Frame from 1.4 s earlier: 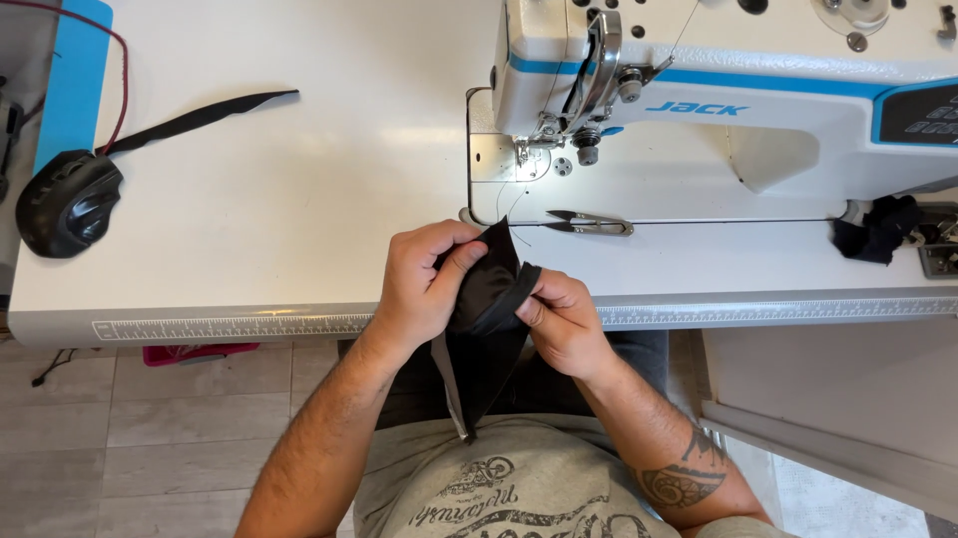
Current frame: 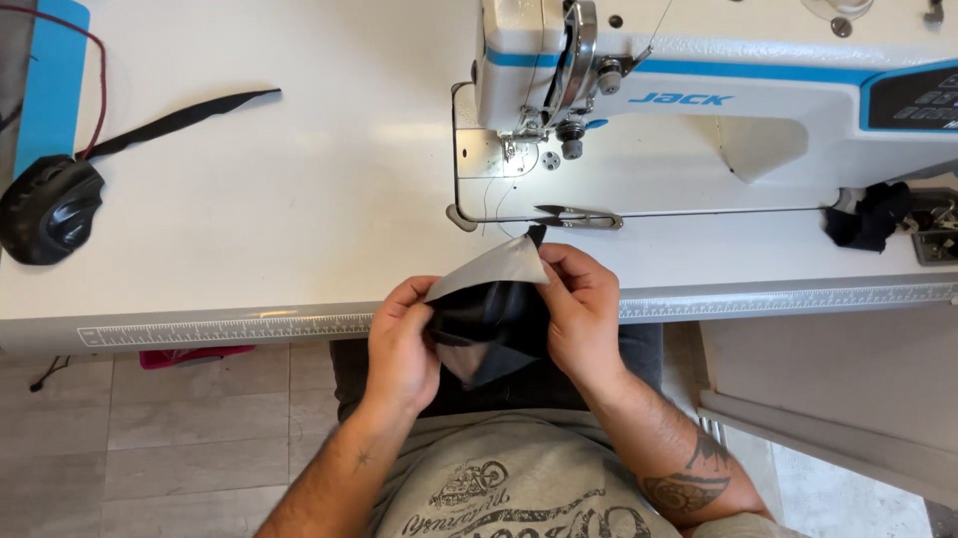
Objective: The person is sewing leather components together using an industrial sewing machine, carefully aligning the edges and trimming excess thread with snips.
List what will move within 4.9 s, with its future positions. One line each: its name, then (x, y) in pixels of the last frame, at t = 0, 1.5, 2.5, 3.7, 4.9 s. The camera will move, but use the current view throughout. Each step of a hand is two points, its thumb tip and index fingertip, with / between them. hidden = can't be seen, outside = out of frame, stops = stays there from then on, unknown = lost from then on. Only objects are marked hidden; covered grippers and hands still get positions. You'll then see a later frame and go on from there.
black curved leather piece: (488, 309) (525, 311) (525, 312) (536, 360) (498, 319)
left hand: (435, 314)/(446, 283) (433, 328)/(441, 320) (489, 304)/(486, 249) (478, 326)/(489, 313) (451, 302)/(434, 257)
right hand: (535, 259)/(526, 260) (558, 322)/(562, 294) (523, 353)/(516, 329) (567, 392)/(566, 403) (577, 313)/(562, 314)

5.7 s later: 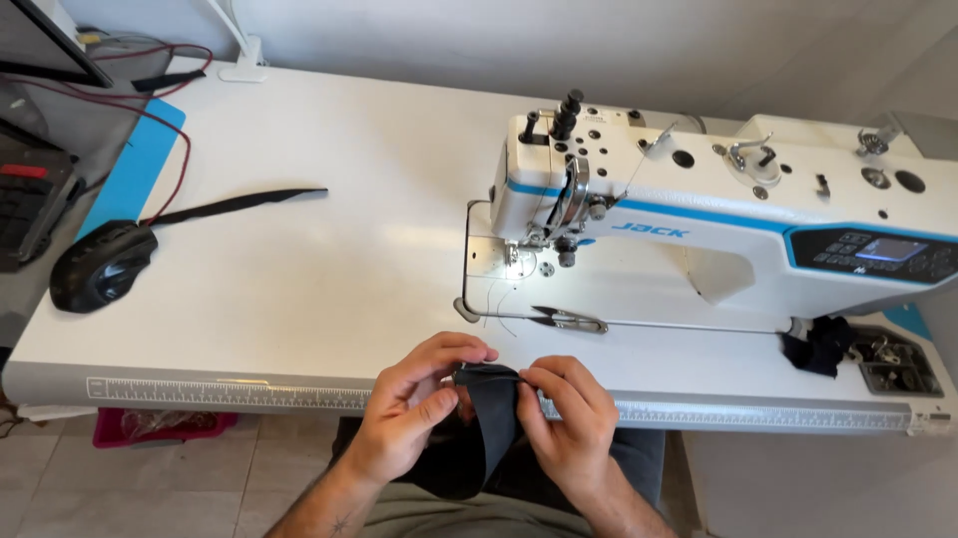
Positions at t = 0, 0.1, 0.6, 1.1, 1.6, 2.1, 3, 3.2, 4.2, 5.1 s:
black curved leather piece: (479, 423) (476, 421) (465, 412) (478, 435) (478, 406) (476, 412) (525, 411) (523, 412) (523, 412) (494, 424)
left hand: (453, 388)/(481, 358) (456, 383)/(470, 367) (469, 365)/(478, 366) (464, 377)/(483, 375) (490, 385)/(488, 363) (492, 384)/(488, 374) (520, 279)/(494, 263) (504, 260)/(493, 262) (470, 189)/(464, 188) (506, 422)/(507, 383)
right hand: (526, 378)/(526, 374) (522, 381)/(522, 378) (486, 385)/(488, 378) (514, 382)/(519, 394) (490, 388)/(502, 379) (486, 393)/(490, 387) (534, 394)/(538, 397) (532, 396)/(536, 399) (532, 396)/(533, 398) (522, 386)/(515, 379)

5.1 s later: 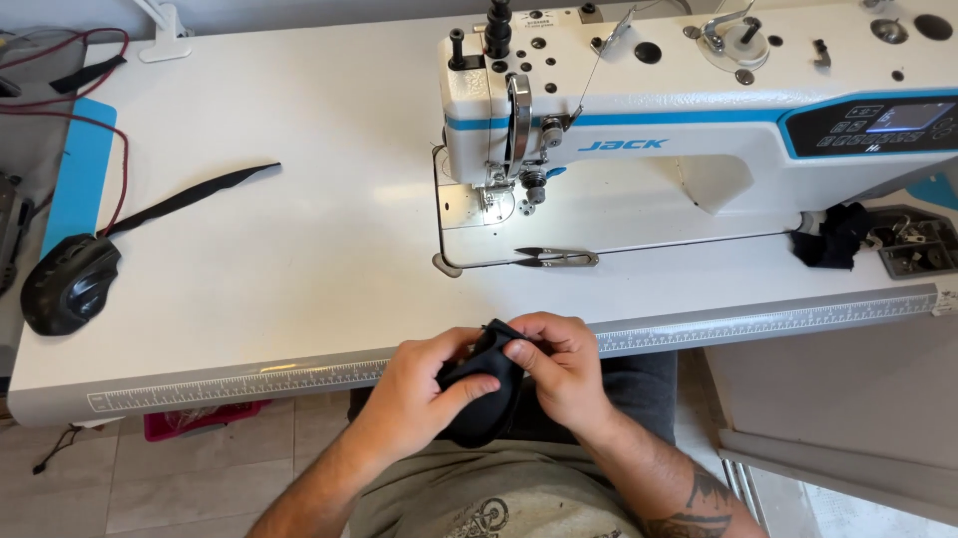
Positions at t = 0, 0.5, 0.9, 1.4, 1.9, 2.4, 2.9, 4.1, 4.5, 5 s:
black curved leather piece: (485, 386) (368, 314) (418, 305) (417, 310) (420, 308) (415, 293) (416, 275) (419, 276) (410, 286) (397, 267)
metal thread snips: (557, 259) (561, 251) (591, 206) stops
left hand: (496, 382)/(493, 341) (403, 283)/(383, 289) (471, 288)/(456, 276) (453, 236)/(458, 262) (455, 248)/(463, 266) (436, 247)/(446, 248) (422, 231)/(437, 238) (438, 206)/(442, 230) (468, 251)/(447, 249) (458, 250)/(458, 228)
right hand: (508, 342)/(501, 336) (569, 253)/(572, 240) (488, 290)/(481, 280) (495, 298)/(484, 287) (495, 296)/(485, 284) (493, 297)/(477, 284) (485, 293)/(472, 265) stops

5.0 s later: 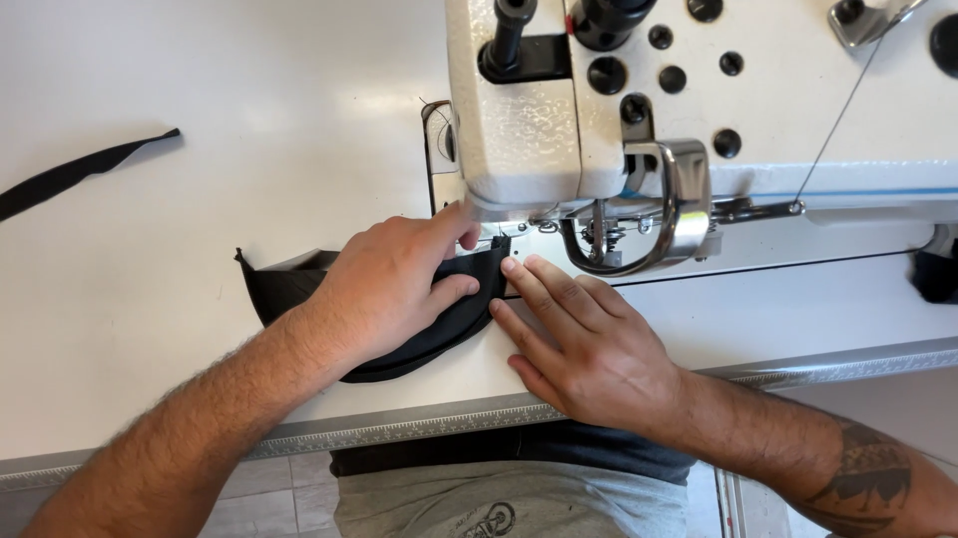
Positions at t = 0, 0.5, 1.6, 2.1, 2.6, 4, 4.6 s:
black curved leather piece: (382, 317) (376, 305) (383, 265) (384, 263) (381, 265) (400, 291) (417, 294)
left hand: (469, 282)/(469, 247) (472, 282)/(481, 283) (509, 297)/(498, 227) (500, 310)/(503, 238) (504, 295)/(500, 221) (479, 238)/(488, 211) (440, 214)/(460, 211)
right hand: (506, 351)/(491, 303) (506, 351)/(493, 304) (516, 359)/(522, 258) (515, 372)/(520, 272) (515, 372)/(515, 256) (483, 367)/(478, 313) (488, 343)/(479, 333)

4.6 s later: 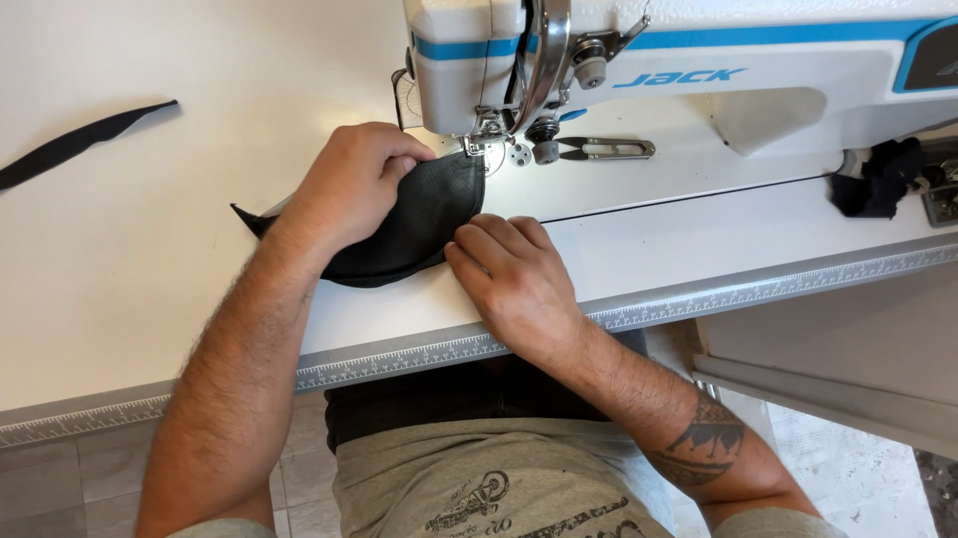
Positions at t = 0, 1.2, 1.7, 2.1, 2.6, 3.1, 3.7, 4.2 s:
black curved leather piece: (392, 224) (384, 223) (386, 233) (390, 221) (391, 220) (395, 220) (364, 223) (358, 226)
left hand: (409, 159)/(428, 158) (401, 178)/(425, 161) (398, 188)/(424, 171) (396, 172)/(409, 166) (391, 170)/(408, 167) (373, 142)/(397, 121) (467, 235)/(479, 189) (485, 258)/(479, 196)
right hand: (456, 253)/(449, 251) (473, 217)/(471, 229) (464, 231)/(451, 222) (467, 238)/(464, 235) (492, 249)/(463, 233) (497, 253)/(470, 232) (495, 258)/(469, 231) (510, 225)/(499, 208)

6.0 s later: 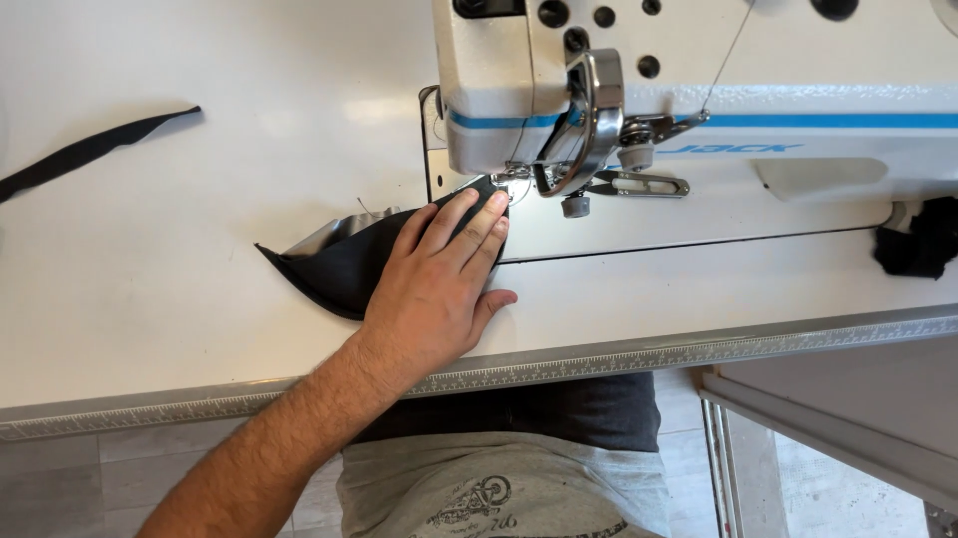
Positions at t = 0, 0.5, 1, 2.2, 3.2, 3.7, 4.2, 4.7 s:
black curved leather piece: (380, 260) (386, 262) (374, 268) (374, 268) (373, 279) (375, 273) (376, 268) (379, 264)
left hand: (512, 291)/(503, 221) (516, 294)/(506, 221) (520, 310)/(498, 229) (527, 312)/(497, 227) (528, 319)/(498, 236) (529, 309)/(500, 231) (524, 308)/(500, 227) (474, 271)/(476, 243)

